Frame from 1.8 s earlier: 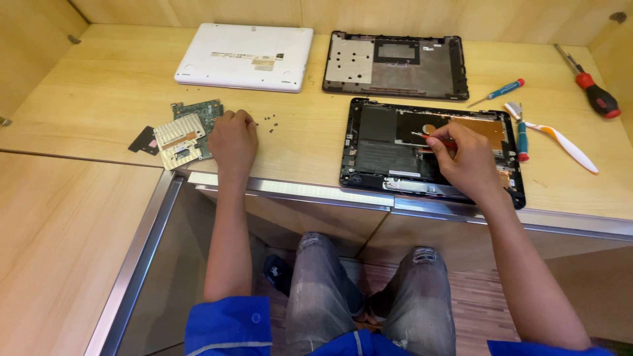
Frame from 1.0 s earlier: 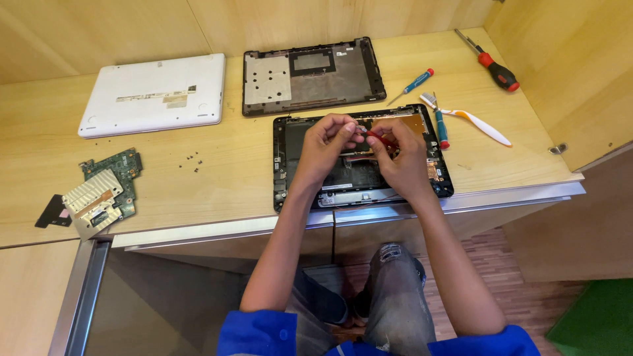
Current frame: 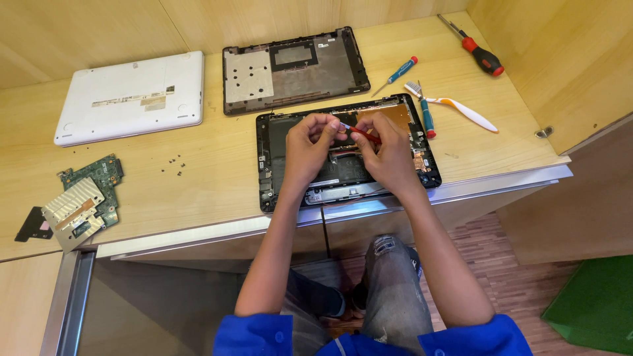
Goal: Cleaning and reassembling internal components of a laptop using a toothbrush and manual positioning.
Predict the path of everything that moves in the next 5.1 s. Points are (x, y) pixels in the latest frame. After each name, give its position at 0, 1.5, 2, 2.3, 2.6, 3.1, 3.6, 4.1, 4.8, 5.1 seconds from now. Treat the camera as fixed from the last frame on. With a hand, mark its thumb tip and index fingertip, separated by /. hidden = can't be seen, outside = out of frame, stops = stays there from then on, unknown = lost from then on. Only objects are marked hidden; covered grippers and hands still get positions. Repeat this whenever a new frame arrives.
small red screwdriver: (364, 134) (370, 132) (361, 127) (385, 131) hidden hidden hidden hidden hidden hidden
left hand: (337, 121)/(339, 121) (309, 104)/(306, 97) (306, 112)/(304, 110) stops
right hand: (353, 133)/(357, 131) (361, 132)/(368, 127) (356, 125)/(353, 122) (385, 129)/(389, 126) (378, 134)/(384, 130) (378, 133)/(382, 131) (374, 127)/(367, 130) (375, 128)/(367, 131) (378, 127)/(371, 132) (379, 127)/(377, 134)

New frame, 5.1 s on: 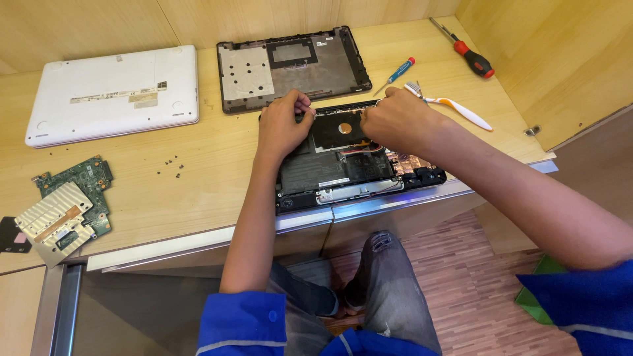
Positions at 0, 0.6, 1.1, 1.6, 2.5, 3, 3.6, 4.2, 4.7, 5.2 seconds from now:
small red screwdriver: hidden hidden hidden hidden hidden hidden hidden (346, 117) (314, 98) (314, 95)
left hand: (313, 114)/(308, 108) (313, 114)/(309, 108) (312, 115)/(307, 108) (311, 115)/(307, 109) (311, 113)/(307, 109) (311, 113)/(308, 109) (310, 110)/(308, 109) (268, 92)/(268, 91) (296, 104)/(297, 103) (289, 101)/(292, 100)
right hand: (385, 124)/(383, 131) (392, 130)/(384, 127) (374, 130)/(382, 140) (377, 128)/(386, 141) (385, 135)/(389, 133) (391, 142)/(394, 136) (400, 116)/(396, 125) (347, 115)/(358, 114) (314, 97)/(324, 94) (314, 95)/(320, 93)

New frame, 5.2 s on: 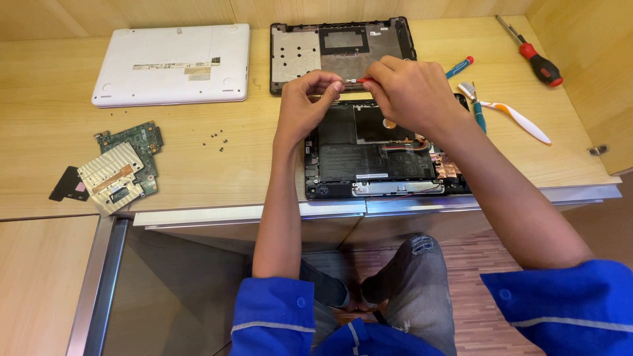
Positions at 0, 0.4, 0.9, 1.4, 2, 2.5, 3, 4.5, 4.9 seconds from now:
small red screwdriver: (366, 81) (361, 80) (360, 85) (360, 84) (441, 90) (442, 94) stops
left hand: (341, 85)/(344, 84) (340, 85)/(343, 79) (343, 90)/(345, 87) (342, 85)/(343, 84) (302, 83)/(302, 85) (286, 113)/(286, 112) (212, 137)/(214, 132) (196, 142)/(202, 145) (193, 136)/(195, 136)
right hand: (366, 81)/(372, 80) (361, 81)/(367, 78) (361, 83)/(364, 83) (359, 84)/(360, 83) (435, 89)/(433, 88) (438, 95)/(435, 93) stops

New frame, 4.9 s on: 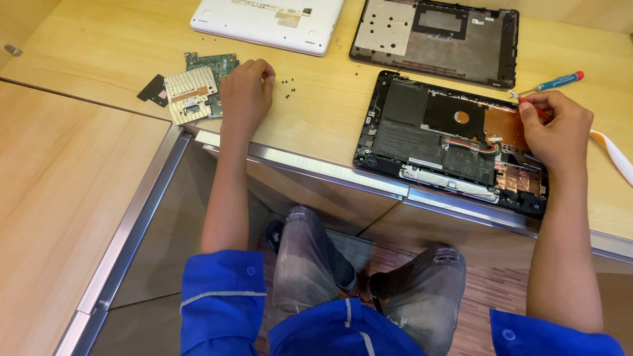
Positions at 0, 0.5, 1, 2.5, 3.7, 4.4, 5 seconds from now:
small red screwdriver: (533, 108) (533, 106) (519, 88) (478, 88) (445, 70) (436, 68) hidden
left hand: (267, 78)/(269, 79) (283, 78)/(286, 81) (412, 41)/(412, 52) (460, 62)/(456, 70) (412, 85)/(408, 67) stops
right hand: (525, 104)/(522, 101) (526, 104)/(522, 100) (512, 86)/(508, 86) (472, 85)/(472, 80) (445, 66)/(450, 69) (437, 66)/(440, 71) (441, 61)/(440, 71)

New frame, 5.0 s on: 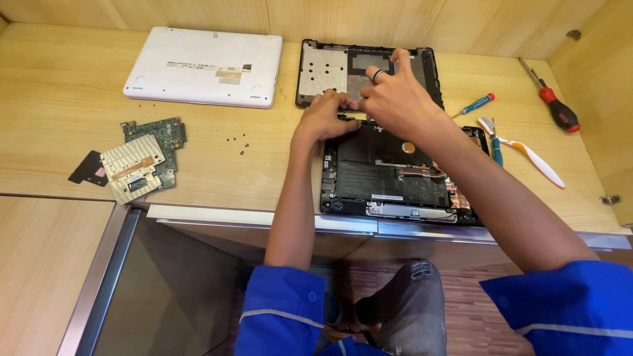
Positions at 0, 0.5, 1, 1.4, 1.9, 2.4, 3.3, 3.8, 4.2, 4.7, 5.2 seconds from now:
small red screwdriver: hidden hidden hidden hidden hidden hidden hidden hidden (386, 118) (543, 167) (543, 172)
left hand: (357, 126)/(355, 111) (358, 126)/(356, 110) (359, 126)/(357, 111) (359, 126)/(356, 111) (359, 126)/(355, 112) (359, 126)/(353, 113) (358, 126)/(353, 111) (361, 125)/(354, 111) (356, 120)/(355, 114) (326, 88)/(331, 91) (269, 86)/(276, 85)
right hand: (381, 101)/(382, 110) (384, 106)/(384, 109) (369, 115)/(383, 111) (381, 108)/(376, 100) (367, 113)/(373, 102) (375, 104)/(372, 109) (369, 103)/(375, 111) (376, 109)/(378, 118) (404, 115)/(394, 117) (546, 167)/(539, 161) (547, 170)/(540, 165)

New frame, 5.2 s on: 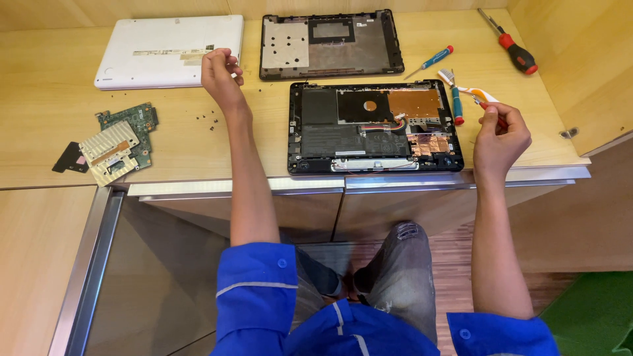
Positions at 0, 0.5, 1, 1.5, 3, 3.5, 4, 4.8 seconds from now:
small red screwdriver: (490, 111) (504, 115) (505, 114) (486, 120) (477, 124) (477, 127) (472, 124) (466, 125)
ribbed metal heat shield plate: (110, 152) (110, 152) (110, 152) (110, 152) (97, 162) (95, 150) (88, 95) (308, 40)
white and orange toothbrush: (479, 94) (479, 94) (479, 94) (479, 94) (479, 94) (479, 94) (479, 94) (492, 84)
left hand: (222, 57)/(229, 56) (256, 91)/(255, 88) (251, 89)/(254, 86) (250, 86)/(253, 82) (155, 117)/(116, 114) (118, 164)/(55, 166) (124, 116)/(96, 120) (330, 48)/(321, 42)
right hand: (493, 108)/(487, 104) (506, 110)/(499, 103) (505, 110)/(500, 103) (480, 120)/(483, 116) (480, 114)/(479, 113) (478, 119)/(476, 114) (479, 121)/(476, 118) (493, 107)/(502, 101)

